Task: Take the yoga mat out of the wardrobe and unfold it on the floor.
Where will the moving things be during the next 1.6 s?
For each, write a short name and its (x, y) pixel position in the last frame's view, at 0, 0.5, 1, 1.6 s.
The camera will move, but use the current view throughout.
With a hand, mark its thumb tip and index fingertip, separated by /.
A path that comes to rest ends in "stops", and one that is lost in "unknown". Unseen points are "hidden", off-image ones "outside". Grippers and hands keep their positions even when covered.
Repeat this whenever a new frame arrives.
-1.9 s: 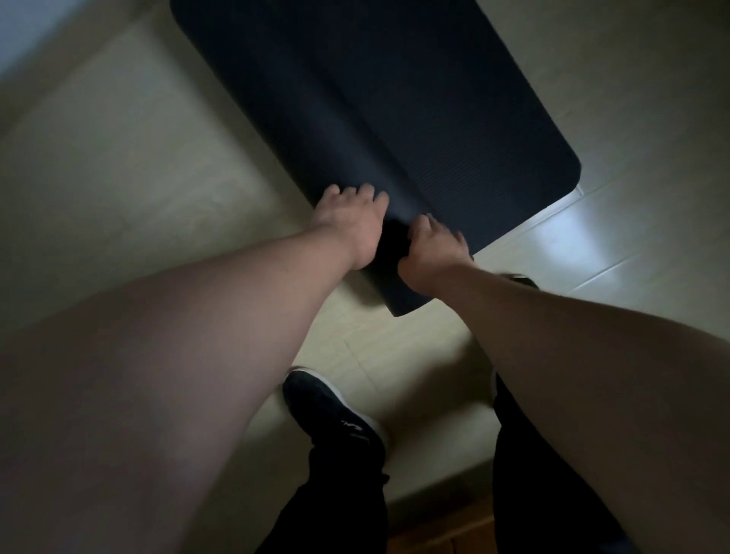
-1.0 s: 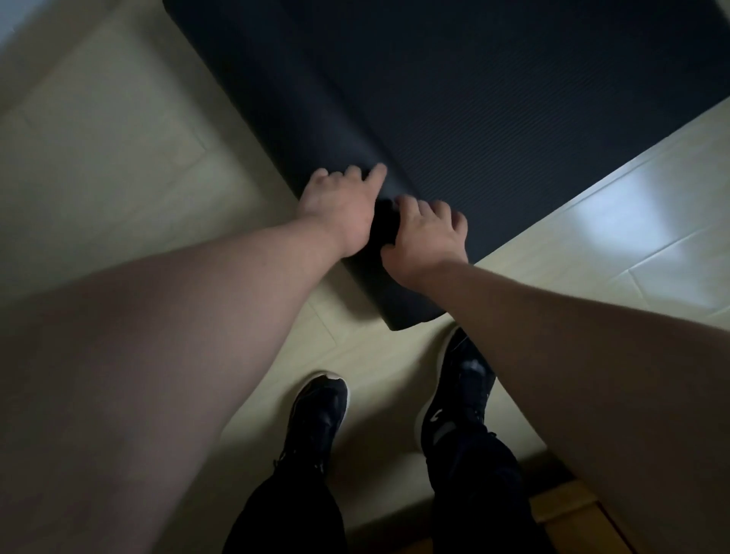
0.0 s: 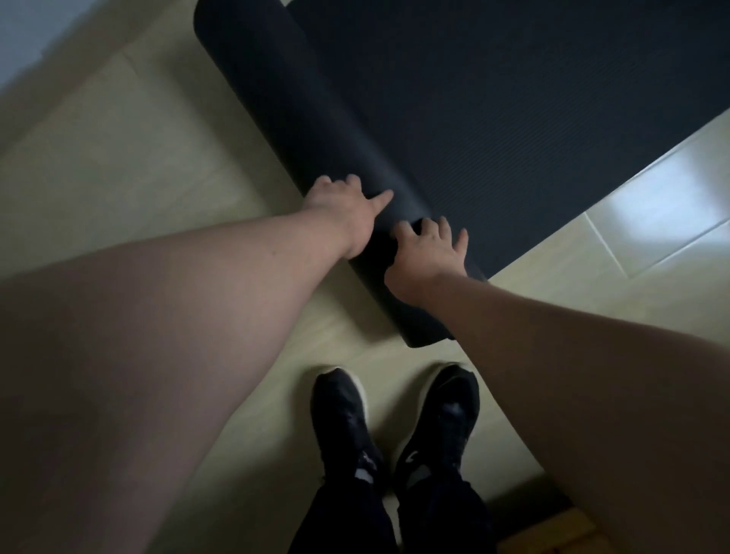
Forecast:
black yoga mat: (445, 131) (383, 193) (318, 240) (260, 272)
left hand: (349, 223)/(390, 181) (290, 276)/(328, 231) (250, 315)/(280, 277) (171, 371)/(186, 338)
right hand: (399, 266)/(400, 224) (332, 319)/(348, 266) (278, 363)/(289, 318) (229, 424)/(228, 373)

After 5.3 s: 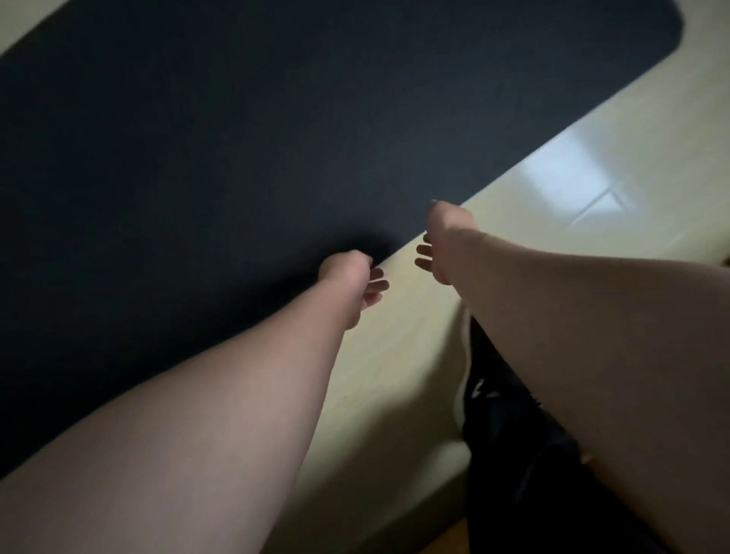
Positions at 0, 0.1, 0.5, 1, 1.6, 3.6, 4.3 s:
black yoga mat: (251, 171) (289, 134) (373, 52) (351, 76) (261, 78) outside (94, 280)
left hand: (365, 263)/(374, 263) (416, 240)/(423, 232) (463, 207)/(475, 204) (445, 217)/(464, 210) (376, 182)/(389, 157) (0, 528)/(28, 508) (151, 359)/(163, 347)

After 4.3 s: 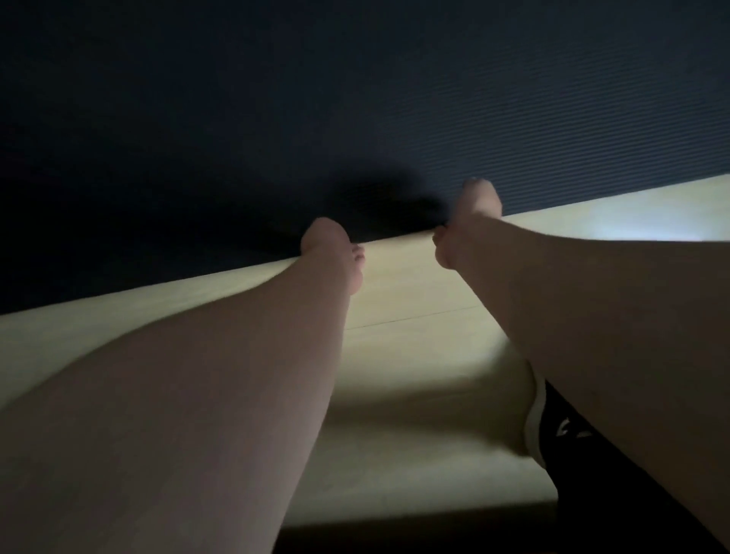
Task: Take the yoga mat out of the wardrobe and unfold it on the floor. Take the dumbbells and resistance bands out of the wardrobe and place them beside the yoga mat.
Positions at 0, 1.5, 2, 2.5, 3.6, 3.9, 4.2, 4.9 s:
black yoga mat: (342, 120) (398, 74) stops

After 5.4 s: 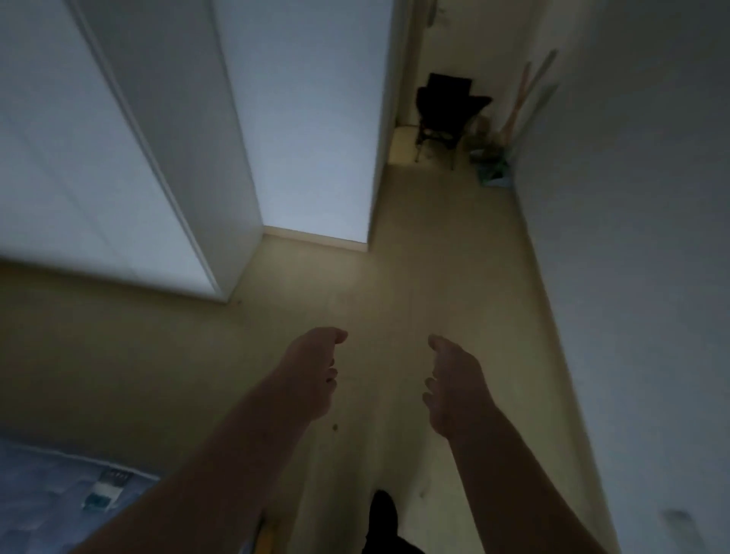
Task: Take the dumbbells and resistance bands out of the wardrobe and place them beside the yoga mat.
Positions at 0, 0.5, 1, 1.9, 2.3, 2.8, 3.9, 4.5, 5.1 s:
white wardrobe door with black knob: (29, 211) (29, 211) (29, 211) (29, 211) (29, 211) outside outside outside outside
left hand: (349, 336)/(342, 344) (142, 212)/(147, 219) outside outside outside outside outside outside outside
right hand: (430, 341)/(424, 345) (207, 178)/(215, 197) (10, 91)/(33, 112) outside outside outside outside outside outside

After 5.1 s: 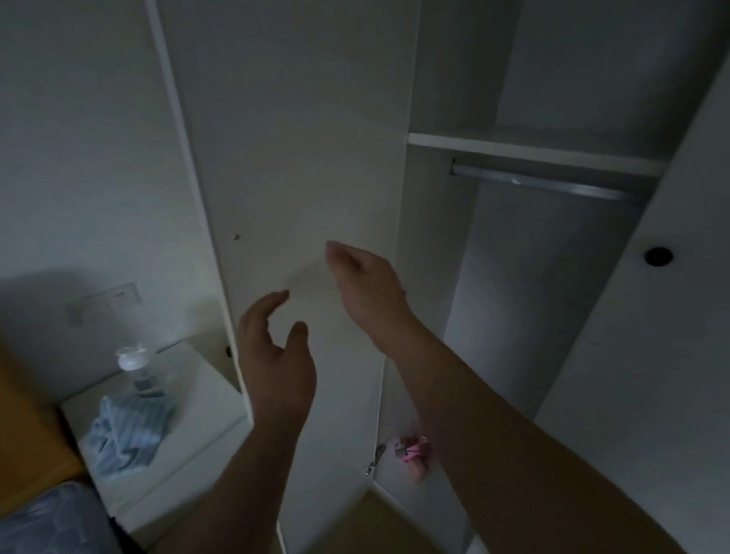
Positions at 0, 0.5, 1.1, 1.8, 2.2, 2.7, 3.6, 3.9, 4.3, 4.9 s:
white wardrobe door with black knob: (650, 354) (650, 354) outside outside outside outside outside stops
left hand: (299, 326)/(288, 291) (517, 301)/(530, 287) (610, 248)/(620, 250) (729, 386)/outside outside unknown
right hand: (328, 248)/(324, 251) (632, 265)/(652, 261) (645, 256)/(635, 253) outside outside unknown

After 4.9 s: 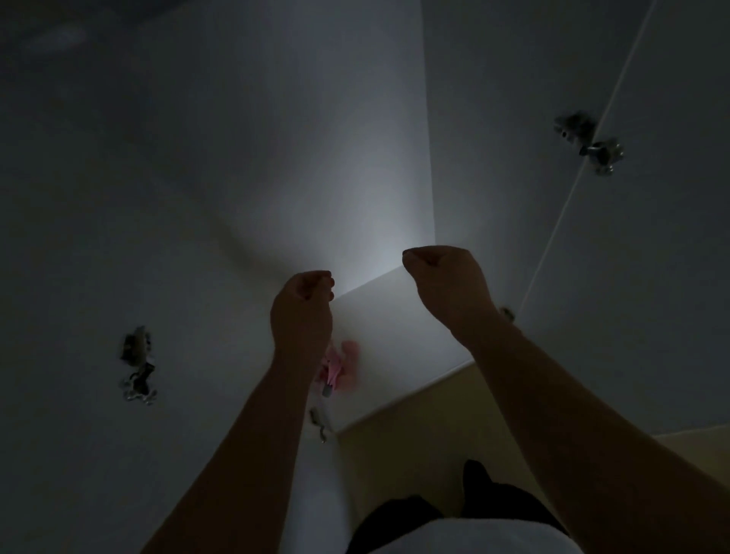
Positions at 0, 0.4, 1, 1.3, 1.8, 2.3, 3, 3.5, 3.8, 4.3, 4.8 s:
peach dumbbell: (349, 366) (349, 366) (349, 366) (349, 366) (349, 366) (349, 364) (363, 372) (360, 368) (364, 371) (361, 363) (360, 366)
pink resistance band: (331, 368) (331, 368) (331, 368) (331, 368) (331, 368) (331, 368) (315, 376) (316, 377) (318, 374) (328, 365) (330, 368)
left hand: (328, 280)/(333, 276) (324, 301)/(327, 298) (311, 346)/(311, 344) (309, 351)/(311, 348) (318, 355)/(318, 355) (324, 372)/(323, 371) (327, 387)/(322, 383) (332, 384)/(322, 378) (326, 363)/(323, 367) (330, 345)/(327, 348) (333, 350)/(331, 351)
right hand: (410, 257)/(416, 266) (375, 288)/(378, 308) (344, 347)/(344, 350) (333, 345)/(335, 348) (340, 351)/(344, 358) (348, 350)/(356, 357) (346, 363)/(352, 365) (351, 359)/(354, 361) (350, 361)/(355, 363) (347, 352)/(344, 353) (348, 356)/(343, 354)

